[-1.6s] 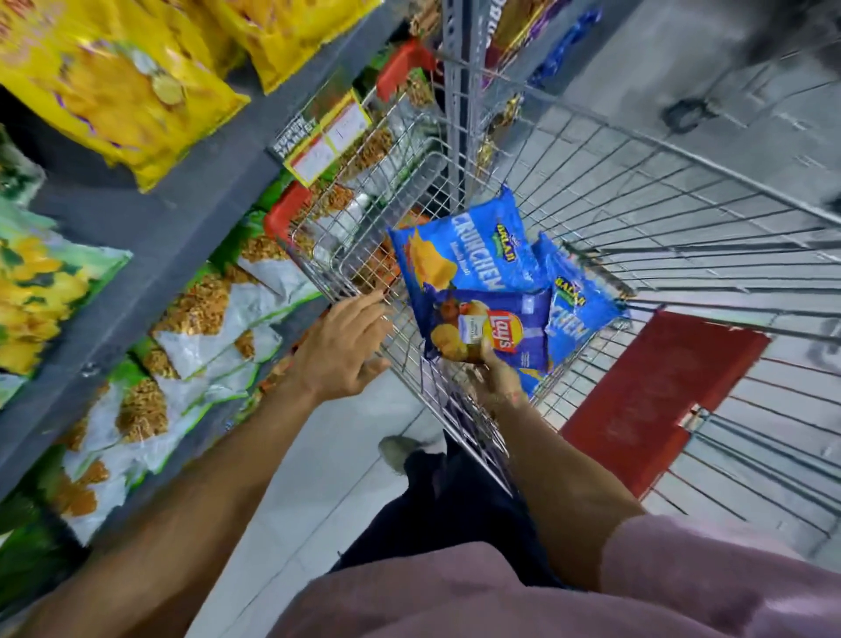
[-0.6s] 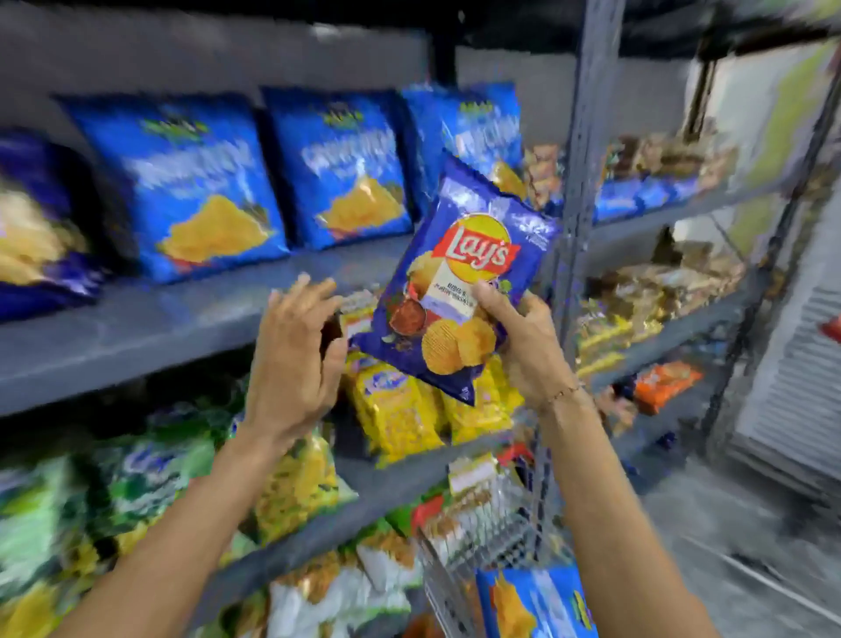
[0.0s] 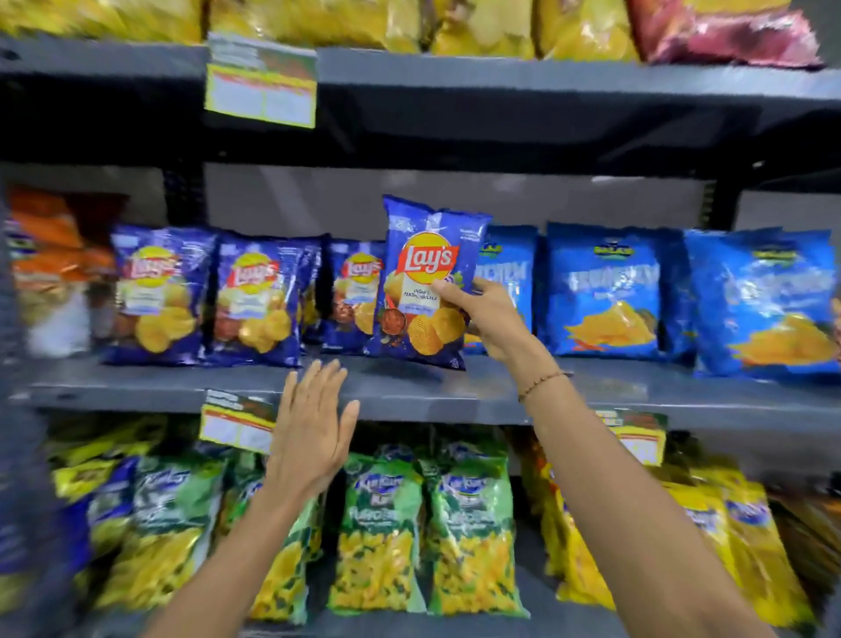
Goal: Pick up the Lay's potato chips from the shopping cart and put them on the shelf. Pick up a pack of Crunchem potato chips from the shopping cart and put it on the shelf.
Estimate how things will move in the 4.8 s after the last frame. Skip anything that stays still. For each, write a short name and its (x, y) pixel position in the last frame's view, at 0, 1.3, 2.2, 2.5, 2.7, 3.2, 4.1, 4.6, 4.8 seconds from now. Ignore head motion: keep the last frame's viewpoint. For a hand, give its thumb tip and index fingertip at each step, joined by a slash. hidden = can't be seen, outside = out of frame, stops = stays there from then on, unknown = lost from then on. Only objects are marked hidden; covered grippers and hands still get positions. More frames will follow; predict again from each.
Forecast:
dark blue Lay's chips bag: (426, 283) (390, 306) stops
blue Crunchem chips bag: outside outside outside outside outside outside (550, 296) (514, 290) (510, 296)
left hand: (355, 398)/(341, 378) (590, 501)/(589, 518) unknown
right hand: (435, 285)/(441, 283) (638, 523)/(635, 513) unknown

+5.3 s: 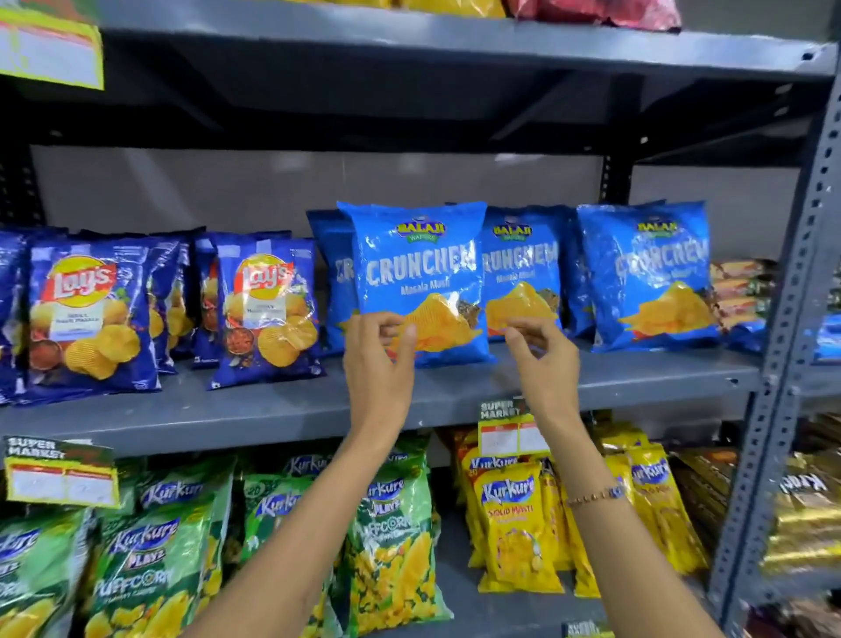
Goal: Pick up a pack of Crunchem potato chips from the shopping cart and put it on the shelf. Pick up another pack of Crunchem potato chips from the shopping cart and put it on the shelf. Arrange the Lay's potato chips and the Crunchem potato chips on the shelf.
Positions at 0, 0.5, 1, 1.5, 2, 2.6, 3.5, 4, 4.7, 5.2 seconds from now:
blue Crunchem chips bag: outside outside outside outside outside (750, 600) (581, 271) (568, 284) stops
left hand: (410, 327)/(401, 322) outside outside outside outside (733, 622)/(677, 578) (572, 264)/(533, 263) (552, 293)/(498, 255) (346, 299)/(339, 299) (264, 360)/(231, 350)
right hand: (512, 328)/(508, 320) outside outside outside outside outside (639, 251)/(691, 279) (616, 288)/(638, 281) (382, 316)/(381, 305) (272, 361)/(289, 350)

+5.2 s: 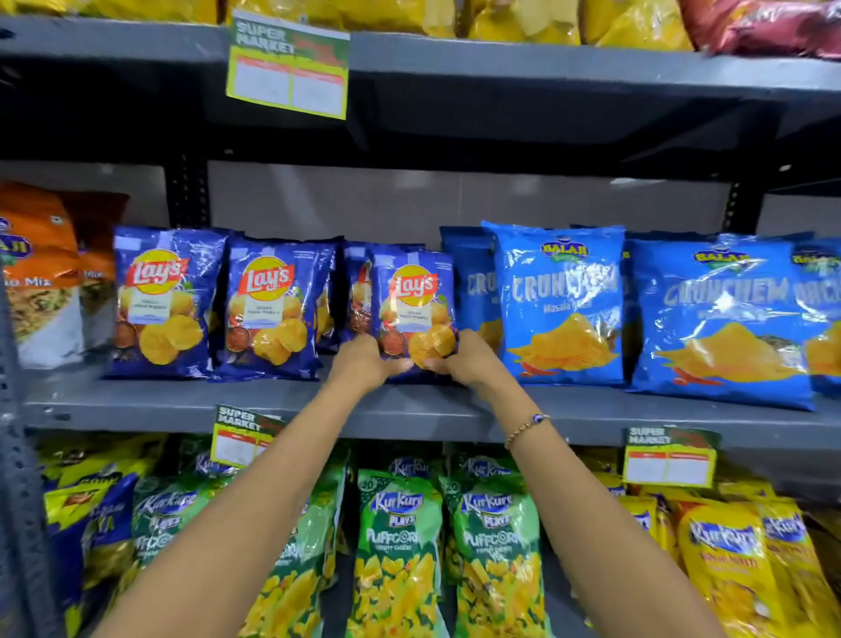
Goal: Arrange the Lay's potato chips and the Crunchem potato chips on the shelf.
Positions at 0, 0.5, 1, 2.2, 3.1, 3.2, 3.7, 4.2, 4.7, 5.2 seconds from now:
dark blue Lay's chips bag: (413, 309) (375, 299) stops
blue Crunchem chips bag: (559, 303) (559, 303) (559, 303) (557, 303) (517, 296) stops
blue Crunchem chips bag: (720, 318) (720, 318) (720, 318) (720, 318) (720, 318) (720, 318) (717, 322) (702, 309) (672, 304) (670, 303)
left hand: (415, 363)/(378, 351) (365, 361)/(325, 341) (368, 362)/(330, 343) (536, 376)/(506, 348) (488, 380)/(456, 355) (482, 368)/(441, 340) (677, 359)/(631, 338) (690, 371)/(647, 350) (657, 380)/(620, 343) (650, 377)/(609, 337)
right hand: (420, 364)/(434, 355) (376, 364)/(411, 335) (384, 361)/(415, 334) (586, 364)/(620, 344) (539, 368)/(574, 330) (548, 366)/(583, 322) (777, 327)/(812, 322) (742, 367)/(784, 378) (704, 359)/(707, 344) (700, 359)/(704, 346)

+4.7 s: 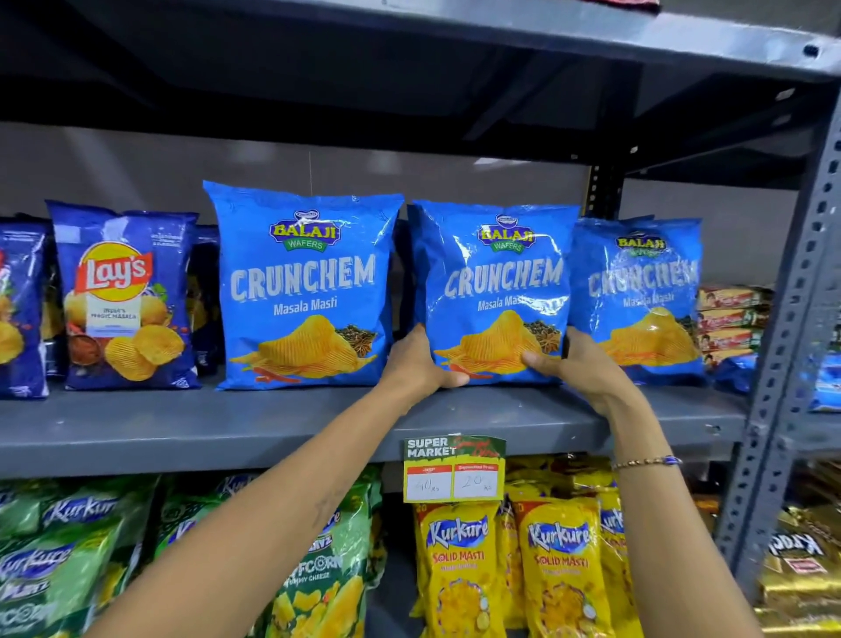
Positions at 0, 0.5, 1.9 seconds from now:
left hand: (470, 378)/(441, 338) (463, 375)/(432, 331) (292, 352)/(239, 345)
right hand: (514, 354)/(530, 336) (514, 353)/(528, 338) (339, 362)/(391, 347)

